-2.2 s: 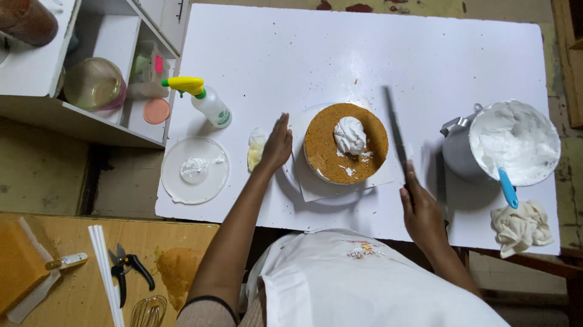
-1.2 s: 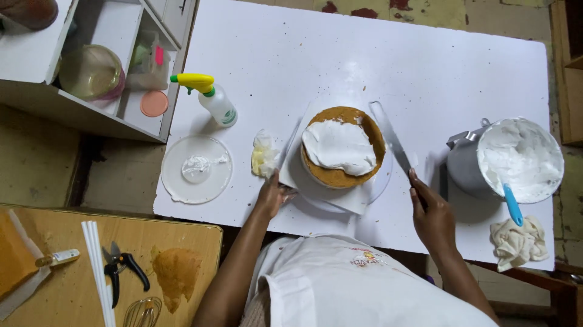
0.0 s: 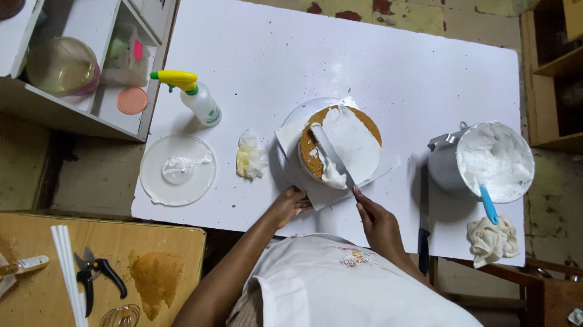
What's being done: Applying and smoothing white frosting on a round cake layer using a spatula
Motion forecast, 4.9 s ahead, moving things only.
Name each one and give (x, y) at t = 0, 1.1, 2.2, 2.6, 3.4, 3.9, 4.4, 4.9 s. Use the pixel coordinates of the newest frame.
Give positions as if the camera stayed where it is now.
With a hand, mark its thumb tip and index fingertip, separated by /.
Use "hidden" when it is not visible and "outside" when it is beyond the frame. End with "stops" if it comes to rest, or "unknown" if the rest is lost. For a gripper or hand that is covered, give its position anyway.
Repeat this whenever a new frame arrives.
metal icing spatula with black handle: (336, 159) (369, 159) (333, 176) (332, 155) (386, 157) (360, 152) (366, 174) (372, 116)
left hand: (305, 190)/(298, 187) (320, 201)/(315, 193) (329, 201)/(326, 198) (308, 187)/(303, 187) (314, 191)/(306, 193) (317, 195)/(311, 188) (319, 195)/(317, 196) (302, 187)/(300, 184)
right hand: (361, 205)/(360, 196) (394, 202)/(391, 190) (361, 216)/(360, 209) (360, 187)/(358, 182) (401, 202)/(402, 190) (376, 190)/(376, 186) (384, 218)/(383, 207) (408, 141)/(399, 118)

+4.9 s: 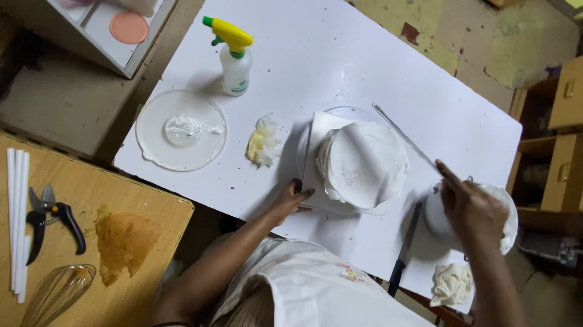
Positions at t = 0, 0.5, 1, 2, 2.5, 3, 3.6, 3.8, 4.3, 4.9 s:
metal icing spatula with black handle: (414, 147) (341, 126) (338, 113) (344, 133) (376, 112) (320, 146) (325, 140) (333, 144) (332, 152) (328, 145)
round cake on square white board: (363, 164) (361, 162) (355, 150) (363, 163) (355, 160) (349, 151) (356, 151) (354, 150) (362, 156) (352, 161)
round white cake turntable: (346, 162) (344, 154) (334, 149) (339, 154) (333, 150) (331, 151) (336, 153) (333, 154) (338, 152) (333, 151)
left hand: (313, 190)/(308, 186) (315, 182)/(314, 182) (309, 182)/(312, 187) (316, 190)/(310, 191) (307, 180)/(301, 178) (290, 141)/(295, 137) (296, 135)/(297, 133) (299, 148)/(300, 146) (296, 152)/(294, 148) (291, 136)/(291, 127)
right hand: (442, 184)/(441, 159) (356, 117)/(379, 115) (356, 109)/(357, 107) (356, 133)/(362, 134) (395, 116)/(387, 109) (336, 150)/(338, 146) (342, 141)/(345, 138) (345, 137)/(357, 139) (351, 153)/(348, 149) (348, 143)/(350, 146)

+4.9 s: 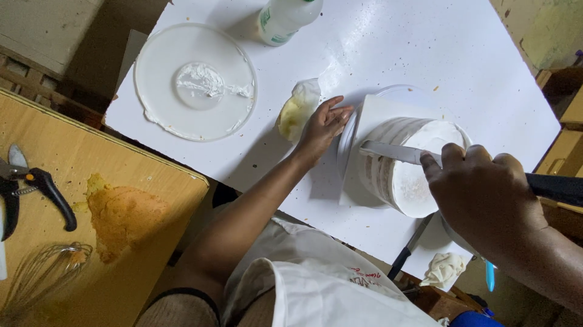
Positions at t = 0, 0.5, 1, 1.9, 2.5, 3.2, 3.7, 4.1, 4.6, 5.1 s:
metal icing spatula with black handle: (410, 155) (404, 156) (404, 155) (427, 152) (411, 159) (410, 142) (417, 156) (424, 242) (461, 226) (534, 253)
round cake on square white board: (416, 166) (414, 160) (418, 154) (423, 165) (415, 166) (413, 153) (426, 148) stops
left hand: (346, 120)/(342, 103) (344, 129)/(343, 118) (346, 148)/(339, 150) (356, 169)/(336, 164) (342, 130)/(336, 115) (343, 135)/(343, 136) (344, 117)/(341, 105) (338, 166)/(333, 149) (332, 170)/(326, 152) (356, 173)/(348, 158)
right hand: (443, 163)/(442, 164) (432, 166)/(430, 161) (438, 161)/(437, 163) (463, 156)/(457, 143) (437, 169)/(436, 161) (434, 146)/(455, 143) (441, 163)/(446, 166) (456, 259)/(444, 249) (459, 274)/(447, 254) (486, 271)/(511, 270)

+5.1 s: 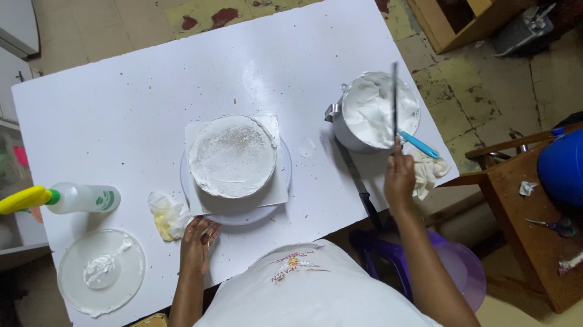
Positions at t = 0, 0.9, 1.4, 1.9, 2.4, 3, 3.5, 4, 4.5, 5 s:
metal icing spatula with black handle: (395, 111) (365, 206) (271, 141) (234, 180) (385, 162) (287, 145) (233, 190) (247, 181) (378, 153) (305, 131)
round cake on square white board: (232, 157) (232, 157) (230, 155) (228, 157) (222, 163) (231, 173) (234, 171) (241, 166) (240, 162) (236, 162)
left hand: (204, 222)/(202, 216) (207, 219)/(192, 212) (229, 227)/(225, 224) (238, 234)/(234, 227) (195, 224)/(181, 218) (199, 228)/(178, 214) (212, 237)/(197, 223) (252, 241)/(249, 227) (222, 230)/(218, 223) (216, 220)/(178, 200)
right hand: (392, 158)/(399, 139) (370, 239)/(369, 229) (298, 183)/(294, 165) (283, 212)/(272, 197) (385, 213)/(391, 194) (308, 191)/(310, 171) (278, 220)/(265, 205) (288, 216)/(280, 198) (379, 203)/(386, 185) (317, 185)/(322, 165)

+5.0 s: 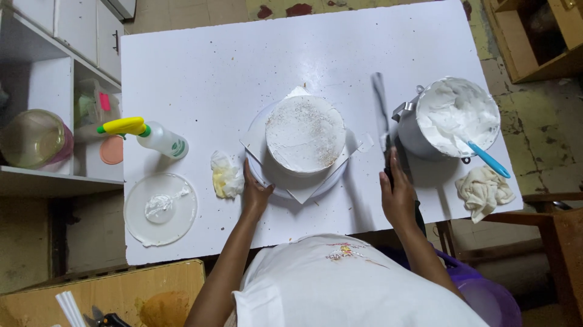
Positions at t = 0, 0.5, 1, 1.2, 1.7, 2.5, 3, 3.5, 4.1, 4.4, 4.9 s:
metal icing spatula with black handle: (383, 118) (322, 131) (345, 124) (337, 127) (285, 168) (273, 121) (236, 139) (237, 153) (238, 164) (283, 194) (466, 142)
round cake on square white board: (305, 135) (309, 134) (297, 132) (295, 136) (295, 140) (322, 145) (327, 144) (307, 134) (308, 146) (314, 147) (302, 147)
left hand: (271, 187)/(243, 159) (262, 179)/(242, 168) (249, 185)/(246, 175) (232, 178)/(236, 174) (260, 197)/(269, 196) (297, 201)/(305, 199) (276, 191)/(284, 196) (236, 192)/(258, 184) (221, 188)/(247, 180) (238, 190)/(261, 184) (249, 191)/(253, 184)
right hand: (382, 173)/(390, 156) (346, 175)/(342, 157) (361, 174)/(361, 156) (355, 173)/(355, 157) (328, 198)/(323, 186) (316, 120)/(289, 113) (236, 134)/(252, 117) (238, 148)/(250, 139) (238, 158)/(257, 155) (300, 193)/(302, 187) (445, 189)/(457, 178)

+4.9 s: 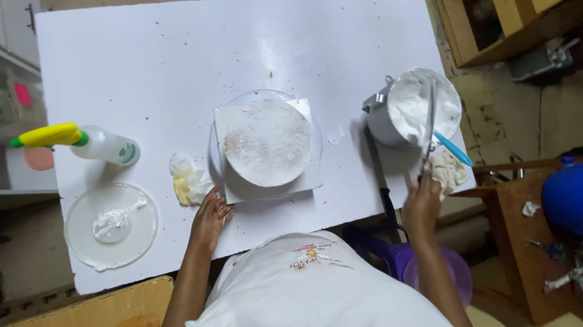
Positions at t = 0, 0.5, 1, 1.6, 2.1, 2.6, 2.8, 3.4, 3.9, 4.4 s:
metal icing spatula with black handle: (429, 132) (411, 181) (409, 175) (316, 128) (313, 134) (309, 128) (289, 134) (309, 129) (275, 143) (300, 143)
round cake on square white board: (267, 144) (259, 143) (264, 141) (271, 138) (275, 135) (273, 128) (272, 127) (264, 125) (262, 130) (251, 138)
left hand: (213, 197)/(217, 187) (223, 194)/(220, 190) (236, 200)/(236, 193) (212, 178)/(191, 152) (227, 195)/(218, 178) (223, 192)/(206, 184) (224, 191)/(213, 181) (247, 203)/(244, 196) (186, 186)/(189, 183) (216, 201)/(218, 197)
right hand: (412, 179)/(421, 167) (406, 221)/(409, 207) (404, 208)/(386, 210) (340, 177)/(340, 166) (337, 188)/(335, 177) (333, 180)/(332, 167) (323, 181)/(319, 169) (332, 181)/(333, 169) (312, 189)/(307, 178) (340, 183)/(334, 172)

